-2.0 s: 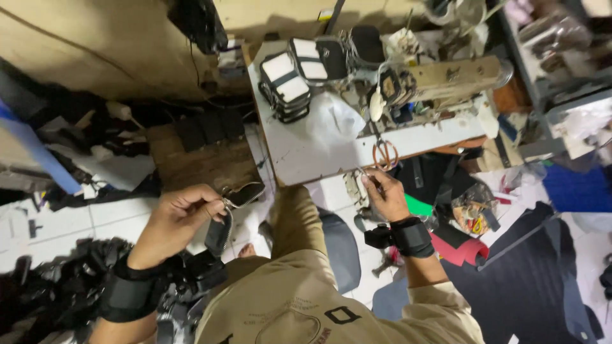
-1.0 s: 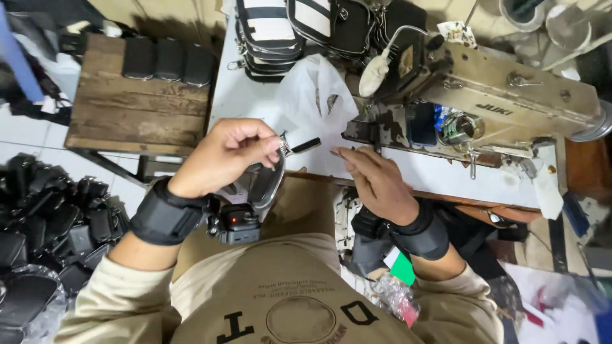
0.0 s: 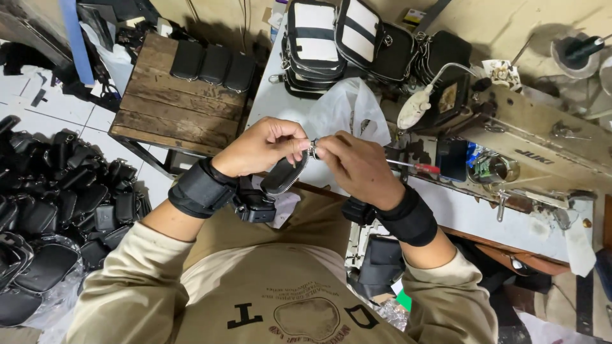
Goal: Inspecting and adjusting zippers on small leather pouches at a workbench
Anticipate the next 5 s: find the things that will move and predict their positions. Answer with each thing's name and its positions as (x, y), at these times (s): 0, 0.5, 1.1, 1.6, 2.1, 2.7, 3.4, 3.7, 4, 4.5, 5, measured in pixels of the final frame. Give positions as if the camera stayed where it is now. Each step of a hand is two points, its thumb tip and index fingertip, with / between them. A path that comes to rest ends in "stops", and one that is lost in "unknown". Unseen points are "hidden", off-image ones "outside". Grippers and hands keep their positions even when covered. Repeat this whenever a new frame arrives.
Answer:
small black zippered pouch with white lining: (285, 172) (294, 169) (286, 169) (285, 170) (284, 164) (291, 165) (293, 162) (288, 158) (287, 156) (302, 146) (309, 150)
red-handled screwdriver: (411, 165) (414, 167) (414, 157) (416, 155) (411, 159) (409, 170) (418, 165) (417, 165) (417, 162) (429, 162) (412, 161)
left hand: (308, 144)/(306, 154) (308, 139)/(306, 151) (307, 137)/(304, 151) (305, 138)/(303, 147) (303, 141)/(307, 145) (307, 134)/(309, 141) (311, 136)/(309, 143) (298, 110)/(302, 139) (313, 124)/(310, 140) (321, 120)/(318, 128) (311, 100)/(314, 108)
right hand: (320, 150)/(317, 153) (316, 151)/(327, 163) (307, 152)/(320, 151) (305, 156)/(316, 155) (312, 151)/(320, 154) (311, 151)/(321, 152) (315, 157)/(325, 164) (312, 155)/(325, 159) (312, 151)/(325, 156) (318, 143)/(334, 152) (316, 143)/(326, 151)

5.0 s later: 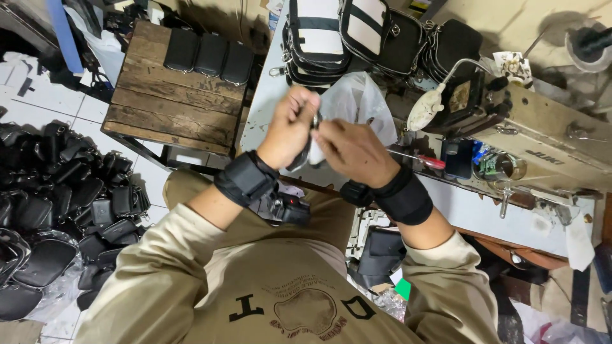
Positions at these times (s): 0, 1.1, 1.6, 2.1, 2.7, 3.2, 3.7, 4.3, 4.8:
small black zippered pouch with white lining: (310, 145) (309, 129) (301, 131) (297, 123) (296, 125) (295, 124) (287, 113) (290, 105) (285, 101)
red-handled screwdriver: (417, 158) (415, 176) (403, 172) (401, 171) (400, 169) (392, 163) hidden hidden hidden
left hand: (311, 92)/(315, 101) (315, 143)/(306, 92) (314, 131)/(307, 89) (309, 118)/(296, 80) (304, 119)/(291, 77) (307, 124)/(304, 82) (296, 109)/(286, 80) (297, 100)/(281, 74) (293, 99)/(277, 70)
right hand: (317, 139)/(327, 147) (308, 156)/(322, 157) (313, 154)/(320, 155) (312, 156)/(318, 155) (310, 172)/(323, 158) (318, 167)/(321, 165) (319, 159)/(333, 150) (295, 163)/(298, 170) (318, 155)/(319, 155)

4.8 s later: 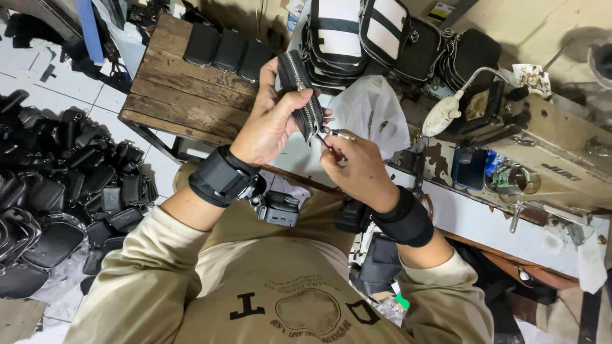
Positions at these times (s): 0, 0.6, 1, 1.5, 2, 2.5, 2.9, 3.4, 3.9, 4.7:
small black zippered pouch with white lining: (301, 97) (293, 91) (302, 108) (317, 127) (319, 134) (321, 136) (318, 140) (320, 143) (313, 115) (304, 103)
red-handled screwdriver: hidden hidden hidden (420, 165) (421, 158) (422, 152) (435, 152) (443, 155) (445, 163) (434, 178)
left hand: (310, 94)/(296, 65) (301, 86)/(287, 54) (311, 117)/(301, 65) (323, 150)/(323, 81) (323, 154)/(330, 88) (326, 154)/(327, 94) (329, 135)/(325, 97) (329, 139)/(328, 101) (325, 111)/(311, 77) (314, 90)/(303, 76)
right hand: (328, 152)/(329, 152) (316, 152)/(332, 160) (357, 141)/(353, 133) (349, 139)/(338, 123) (363, 136)/(344, 120) (343, 139)/(337, 142) (333, 150)/(332, 152) (322, 158)/(339, 159) (314, 151)/(341, 165) (333, 146)/(332, 141)

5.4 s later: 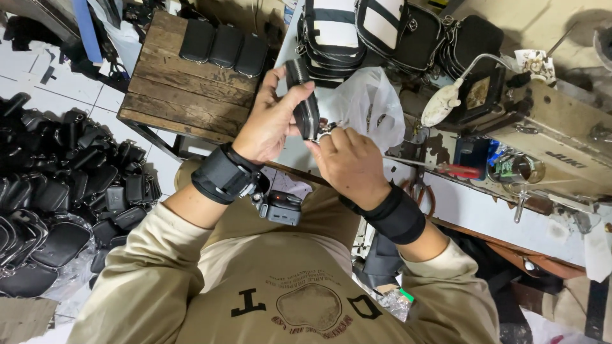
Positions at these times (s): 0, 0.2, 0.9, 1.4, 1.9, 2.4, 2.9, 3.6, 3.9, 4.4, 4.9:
small black zippered pouch with white lining: (302, 99) (299, 95) (303, 101) (302, 117) (297, 101) (293, 103) (313, 124) (305, 131) (305, 134) (309, 135) (322, 126)
red-handled screwdriver: (438, 166) (431, 156) (430, 145) (424, 164) hidden hidden hidden (353, 166) stops
left hand: (310, 88)/(298, 72) (304, 78)/(294, 64) (314, 113)/(300, 57) (311, 129)/(304, 73) (296, 104)/(297, 53) (287, 101)/(295, 57) (320, 158)/(314, 80) (310, 158)/(302, 84) (311, 159)/(300, 83) (317, 154)/(303, 87) (314, 175)/(311, 80)
right hand: (307, 143)/(332, 152) (306, 148)/(330, 157) (337, 137)/(346, 142) (343, 135)/(344, 137) (321, 152)/(318, 141) (313, 157)/(323, 152) (323, 142)/(327, 121) (385, 109)/(371, 124) (359, 112)/(357, 118) (325, 125)/(323, 116) (312, 158)/(318, 112)

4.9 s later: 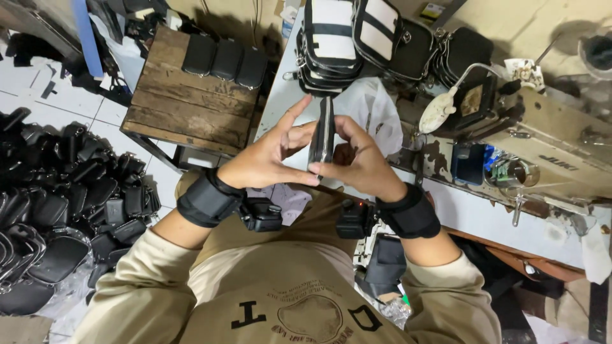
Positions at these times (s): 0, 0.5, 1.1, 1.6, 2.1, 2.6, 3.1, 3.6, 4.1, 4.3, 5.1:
small black zippered pouch with white lining: (322, 137) (312, 149) (317, 160) (312, 152) (312, 147) (312, 158) (317, 157) (323, 158) (324, 170) (326, 174) (320, 148)
left hand: (315, 183)/(312, 94) (320, 137)/(321, 123) (319, 142)/(322, 144) (307, 127)/(311, 129) (311, 127)/(313, 129) (318, 137)/(321, 140) (319, 130)/(323, 133) (343, 142)/(329, 141) (344, 156)/(340, 144) (334, 164)/(338, 169) (323, 129)/(328, 129)
right hand: (313, 167)/(318, 124) (310, 184)/(320, 129) (326, 133)/(328, 135) (344, 124)/(341, 127) (322, 141)/(323, 137) (326, 148)/(326, 150) (336, 149)/(339, 161) (340, 150)/(338, 151) (341, 155)/(333, 154) (344, 157)/(335, 156) (333, 159)/(329, 149)

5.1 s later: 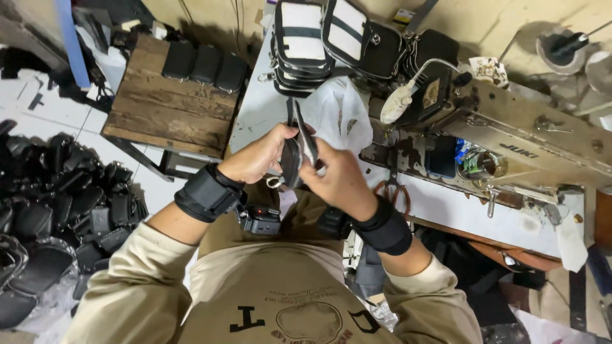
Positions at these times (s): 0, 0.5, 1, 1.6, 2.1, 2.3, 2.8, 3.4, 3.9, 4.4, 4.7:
small black zippered pouch with white lining: (297, 149) (284, 132) (304, 110) (313, 121) (310, 128) (306, 119) (286, 141) (280, 136) (276, 141) (283, 140) (290, 147)
left hand: (297, 129)/(306, 131) (267, 132)/(270, 127) (299, 145)/(298, 132) (290, 149)/(291, 136) (275, 152)/(279, 143) (275, 155)/(284, 146) (284, 137)/(282, 114) (264, 133)/(271, 128) (268, 130)/(272, 123) (281, 146)/(290, 133) (290, 164)/(295, 138)
right hand: (310, 159)/(306, 149) (314, 132)/(309, 128) (308, 139)/(310, 132) (314, 144)/(312, 135) (313, 139)/(314, 140) (317, 142)/(316, 133) (283, 171)/(309, 169) (334, 168)/(333, 169) (310, 158)/(305, 149) (300, 143)/(293, 138) (303, 135)/(298, 134)

